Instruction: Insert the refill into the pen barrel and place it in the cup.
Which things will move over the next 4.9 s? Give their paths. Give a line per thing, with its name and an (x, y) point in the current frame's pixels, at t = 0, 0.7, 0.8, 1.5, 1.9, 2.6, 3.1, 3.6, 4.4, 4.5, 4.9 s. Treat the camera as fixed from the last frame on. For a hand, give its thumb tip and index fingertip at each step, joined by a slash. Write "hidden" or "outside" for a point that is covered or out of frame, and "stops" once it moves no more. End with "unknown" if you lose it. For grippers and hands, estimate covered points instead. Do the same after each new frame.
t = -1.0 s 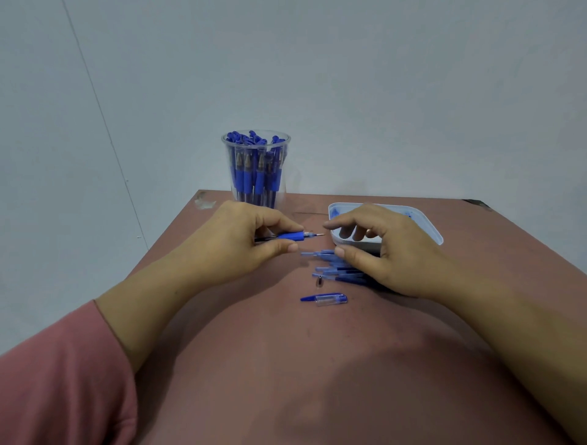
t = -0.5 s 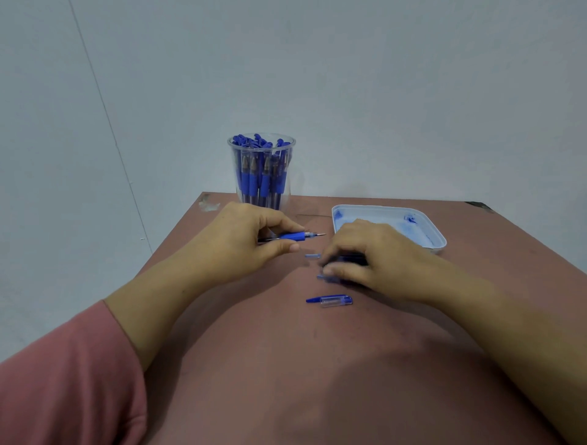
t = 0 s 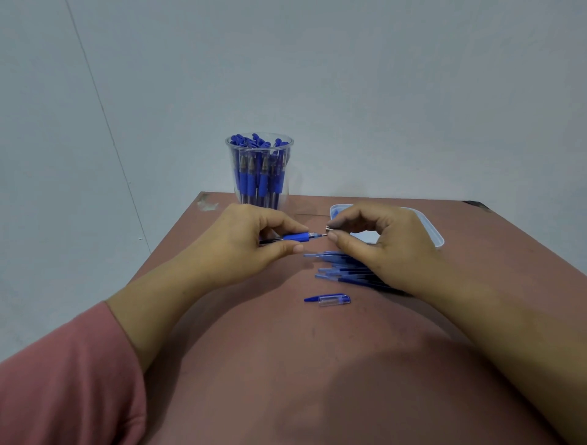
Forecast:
blue-grip ballpoint pen: (285, 238) (288, 240) (289, 242) (288, 242) (290, 241) (291, 238) (278, 231) (289, 240) (313, 239) (320, 238) (340, 118)
small metal pen tip cone: (328, 231) (328, 238) (328, 240) (326, 240) (323, 242) (327, 236) (314, 229) (321, 240) hidden hidden hidden
clear pen cap with blue clip: (329, 299) (329, 299) (329, 299) (329, 299) (329, 299) (329, 299) (329, 270) (331, 239) (354, 224) (360, 219) (393, 104)
left hand: (302, 246)/(310, 231) (305, 248)/(314, 233) (306, 249)/(315, 234) (305, 250)/(315, 234) (308, 248)/(316, 231) (308, 247)/(316, 228) (290, 237)/(301, 227) (302, 246)/(311, 230) (282, 300)/(263, 242) (285, 306)/(264, 247) (281, 305)/(263, 247)
right hand: (330, 235)/(329, 228) (326, 246)/(322, 224) (320, 243)/(319, 235) (323, 242)/(318, 239) (320, 241)/(313, 237) (321, 238)/(317, 231) (331, 274)/(331, 270) (329, 243)/(317, 240) (358, 223)/(347, 220) (364, 219)/(353, 213) (398, 107)/(386, 95)

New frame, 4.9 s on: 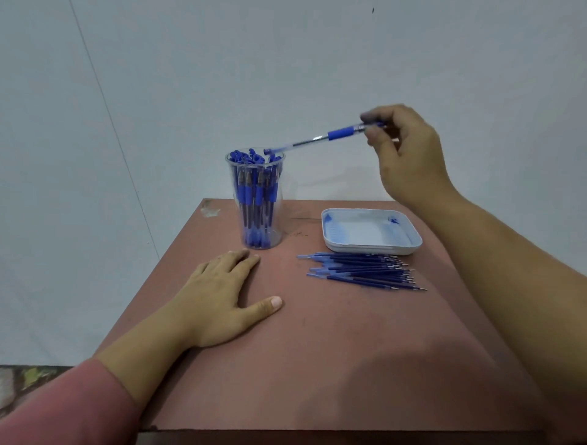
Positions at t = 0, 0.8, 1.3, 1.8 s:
left hand: (276, 299)/(260, 249) (275, 298)/(262, 247) (266, 277)/(254, 235) (241, 193)/(243, 149)
right hand: (372, 128)/(362, 118) (262, 174)/(256, 153) (256, 191)/(284, 146) (266, 189)/(274, 149)

